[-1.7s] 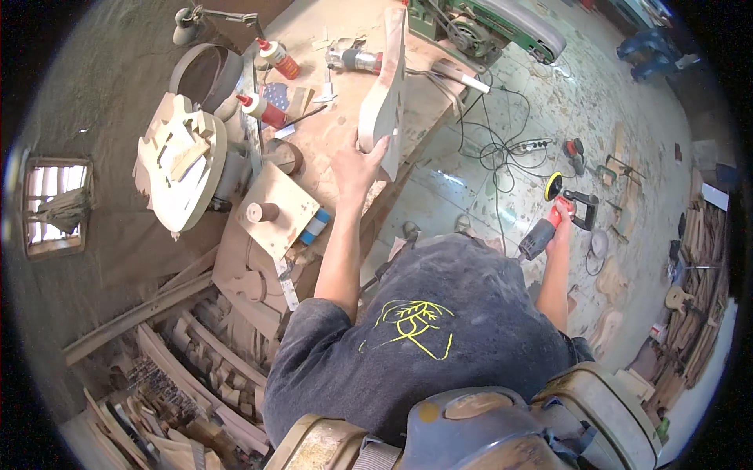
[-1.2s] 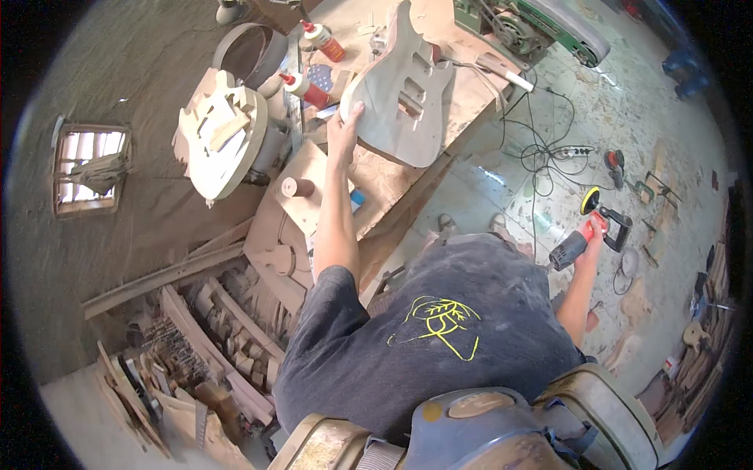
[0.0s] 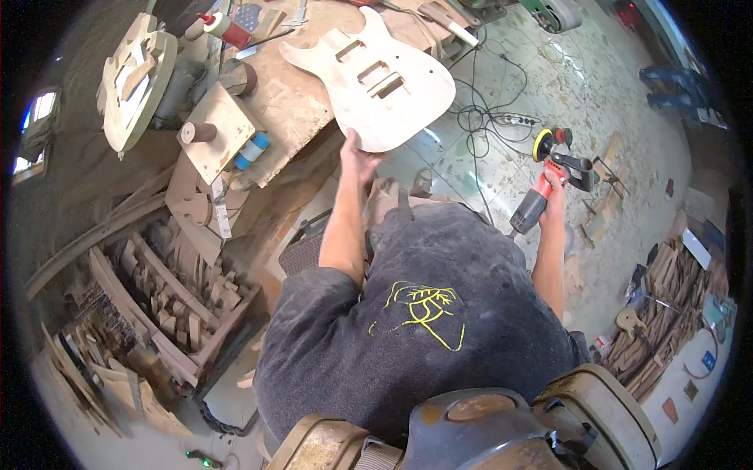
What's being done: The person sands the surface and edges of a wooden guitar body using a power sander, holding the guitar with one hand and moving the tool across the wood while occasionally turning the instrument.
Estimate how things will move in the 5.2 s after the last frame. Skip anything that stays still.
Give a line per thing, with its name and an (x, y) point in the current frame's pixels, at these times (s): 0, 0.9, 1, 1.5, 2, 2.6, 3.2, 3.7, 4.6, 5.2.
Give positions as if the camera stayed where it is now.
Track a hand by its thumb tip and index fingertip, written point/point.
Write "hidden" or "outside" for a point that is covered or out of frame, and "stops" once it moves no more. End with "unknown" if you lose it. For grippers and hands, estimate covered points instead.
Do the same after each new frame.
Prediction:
pale wooden guitar body with routed cavities: (379, 80) (369, 68) stops
red and black power sander with yellow pad: (551, 176) (504, 179) (482, 172) (430, 129) (463, 100) (454, 99) (429, 130) (433, 127) (421, 138) (424, 146)
left hand: (350, 126)/(367, 125) (368, 97)/(371, 113) (332, 76)/(331, 84) (345, 64)/(324, 42) stops
right hand: (548, 169)/(546, 167) (488, 181)/(500, 174) (460, 181)/(477, 175) (419, 141)/(441, 128) (451, 114)/(474, 110) (443, 116)/(466, 111) (425, 144)/(444, 132) (431, 140)/(448, 130) (426, 148)/(439, 137) (431, 156)/(444, 141)

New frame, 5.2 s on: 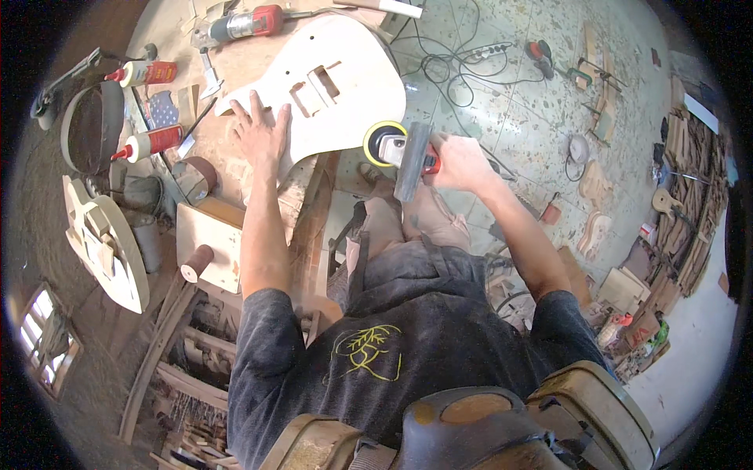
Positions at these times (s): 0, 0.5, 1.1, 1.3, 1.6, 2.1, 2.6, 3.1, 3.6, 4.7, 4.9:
red and black power sander with yellow pad: (419, 156) (446, 96) (453, 89) (424, 150) (449, 95) (443, 128) (438, 146) (463, 78) (405, 151) (434, 91) (411, 155)
right hand: (430, 165)/(437, 140) (448, 120)/(458, 96) (452, 112)/(465, 100) (435, 155)/(443, 138) (451, 113)/(459, 94) (445, 141)/(450, 119) (445, 153)/(447, 129) (458, 98)/(468, 75) (412, 161)/(420, 132) (434, 113)/(448, 89) (425, 164)/(431, 138)

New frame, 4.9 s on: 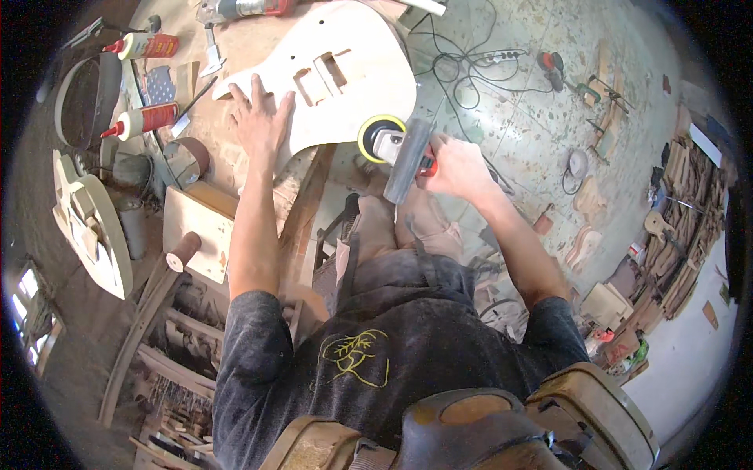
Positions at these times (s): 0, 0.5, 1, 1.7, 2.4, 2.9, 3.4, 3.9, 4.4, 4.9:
red and black power sander with yellow pad: (414, 156) (430, 130) (451, 83) (424, 116) (414, 112) (461, 80) (462, 85) (449, 97) (435, 134) (450, 116)
right hand: (428, 167)/(437, 141) (437, 147)/(448, 125) (454, 108)/(468, 92) (435, 136)/(444, 111) (428, 134)/(441, 115) (459, 102)/(472, 85) (457, 105)/(472, 97) (447, 127)/(462, 104) (437, 150)/(448, 130) (446, 140)/(457, 119)

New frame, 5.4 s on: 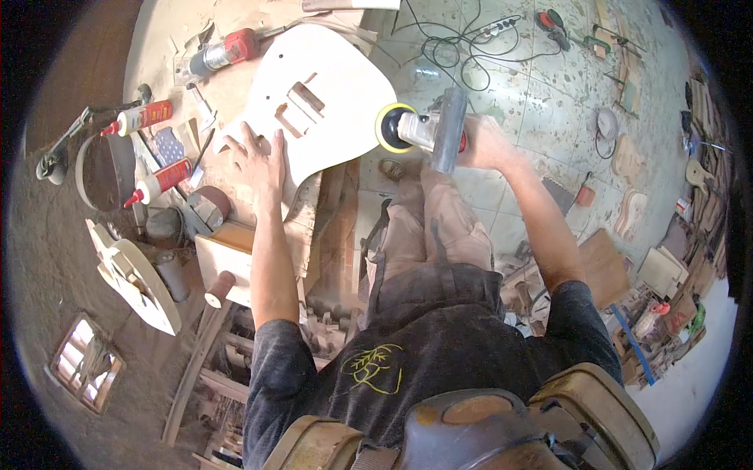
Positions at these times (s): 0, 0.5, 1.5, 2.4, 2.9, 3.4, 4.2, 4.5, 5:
red and black power sander with yellow pad: (448, 135) (447, 132) (417, 139) (413, 131) (400, 152) (410, 135) (393, 122) (405, 45) (416, 51)
right hand: (450, 150)/(457, 127) (448, 149)/(460, 129) (431, 145)/(434, 121) (423, 145)/(430, 120) (413, 156)/(420, 130) (417, 150)/(428, 124) (413, 139)/(419, 113) (416, 69)/(433, 50) (427, 82)/(438, 60)

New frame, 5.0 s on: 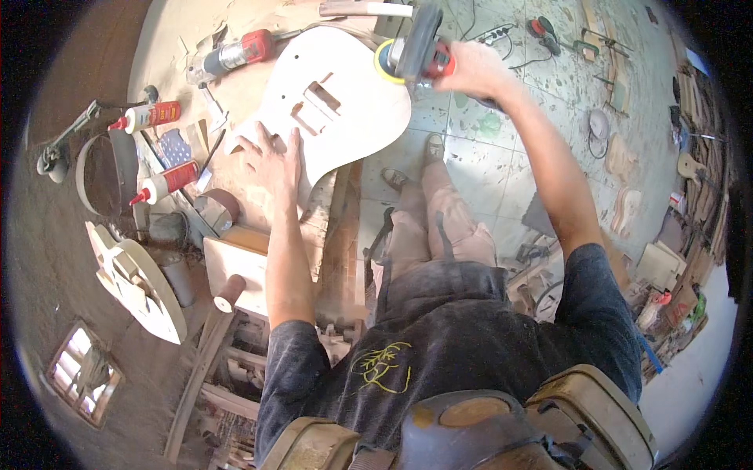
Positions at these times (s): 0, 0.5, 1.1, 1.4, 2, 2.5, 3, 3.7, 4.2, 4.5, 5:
pale wooden guitar body with routed cavities: (322, 109) (320, 113) (319, 113) (314, 114) (314, 114) (310, 116) (313, 114) (316, 112) (316, 106) (311, 104) (279, 86)
red and black power sander with yellow pad: (427, 58) (436, 82) (449, 78) (437, 109) (448, 89) (452, 107) (441, 77) (435, 156) (498, 155) (523, 169) (527, 172)
left hand: (297, 133)/(257, 124) (295, 135)/(255, 126) (294, 134)/(254, 127) (292, 136)/(252, 128) (292, 136)/(251, 128) (289, 137)/(250, 130) (290, 136)/(251, 129) (292, 135)/(253, 129) (334, 169)/(312, 136) (315, 164)/(295, 123) (275, 124)/(261, 102)
right hand: (438, 86)/(447, 66) (448, 106)/(460, 95) (459, 103)/(464, 84) (453, 128)/(454, 107) (460, 116)/(464, 95) (461, 131)/(464, 112) (449, 103)/(453, 81) (443, 173)/(450, 151) (483, 179)/(488, 161) (511, 183)/(516, 165) (515, 186)/(520, 169)

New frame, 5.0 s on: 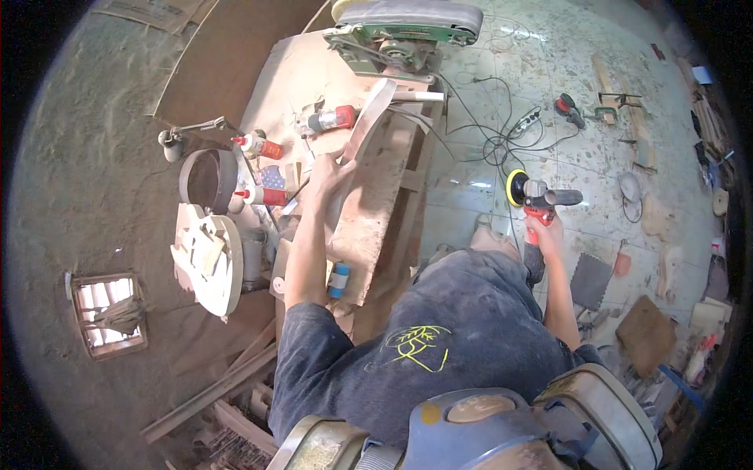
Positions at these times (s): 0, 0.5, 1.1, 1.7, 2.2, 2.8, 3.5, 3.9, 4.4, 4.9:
pale wooden guitar body with routed cavities: (359, 139) (369, 131) (359, 139) (374, 157) (389, 167) stops
red and black power sander with yellow pad: (539, 208) (534, 194) (528, 182) (523, 140) (483, 135) (474, 141) (472, 143) (470, 143) (467, 131) (456, 152)
left hand: (354, 162)/(346, 148) (361, 161)/(355, 150) (350, 171)/(346, 149) (379, 193)/(371, 165) (400, 206)/(382, 181) (376, 195)/(349, 189) unknown
right hand: (528, 219)/(534, 208) (523, 209)/(530, 197) (519, 197)/(522, 185) (520, 158)/(520, 141) (486, 152)/(489, 132) (481, 158)/(480, 141) (480, 158)/(479, 141) (478, 159)/(476, 142) (474, 147)/(473, 130) (468, 159)/(464, 144)

